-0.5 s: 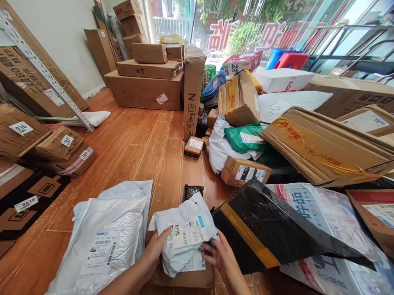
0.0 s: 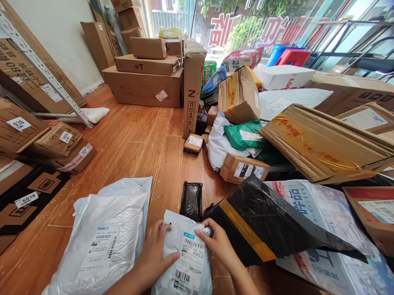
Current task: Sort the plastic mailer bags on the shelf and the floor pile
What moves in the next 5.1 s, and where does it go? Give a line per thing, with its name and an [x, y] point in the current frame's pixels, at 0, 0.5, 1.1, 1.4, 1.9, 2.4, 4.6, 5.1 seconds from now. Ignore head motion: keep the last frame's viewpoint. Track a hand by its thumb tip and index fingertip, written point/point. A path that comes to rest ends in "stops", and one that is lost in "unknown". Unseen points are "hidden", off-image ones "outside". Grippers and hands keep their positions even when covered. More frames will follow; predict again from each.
small pale grey mailer: [185, 258] [177, 250] [167, 268] [176, 261] stops
small black bubble mailer: [192, 201] [190, 194] [183, 256] [193, 282] outside outside hidden hidden
dark grey plastic mailer: hidden hidden hidden outside outside outside [168, 218] [168, 218]
green plastic mailer: hidden hidden hidden outside outside outside outside [289, 256]
left hand: [172, 245]/[167, 228] [168, 233]/[169, 229] [162, 231]/[159, 216] [180, 274]/[175, 243] [181, 269]/[172, 251] [141, 250]/[139, 252] unknown
right hand: [196, 227]/[203, 230] [188, 202]/[193, 194] [192, 249]/[184, 243] [207, 267]/[200, 256] outside outside outside outside/[304, 281]

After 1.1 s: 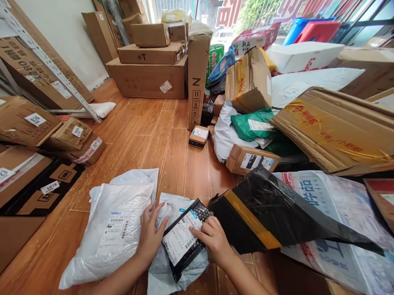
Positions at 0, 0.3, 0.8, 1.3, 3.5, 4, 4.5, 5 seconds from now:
small pale grey mailer: [172, 250] [180, 245] stops
small black bubble mailer: [185, 238] [195, 263] [205, 290] [143, 284] hidden hidden hidden hidden
dark grey plastic mailer: hidden outside outside outside [174, 208] stops
green plastic mailer: hidden outside outside outside outside [294, 246] [217, 253] [233, 272]
left hand: [168, 218]/[166, 205] [185, 257]/[181, 230] [186, 253]/[178, 237] [149, 234]/[148, 235] unknown
right hand: [196, 235]/[189, 230] [211, 252]/[204, 242] outside outside outside outside/[310, 271] [218, 294]/[216, 276] [237, 272]/[227, 256]

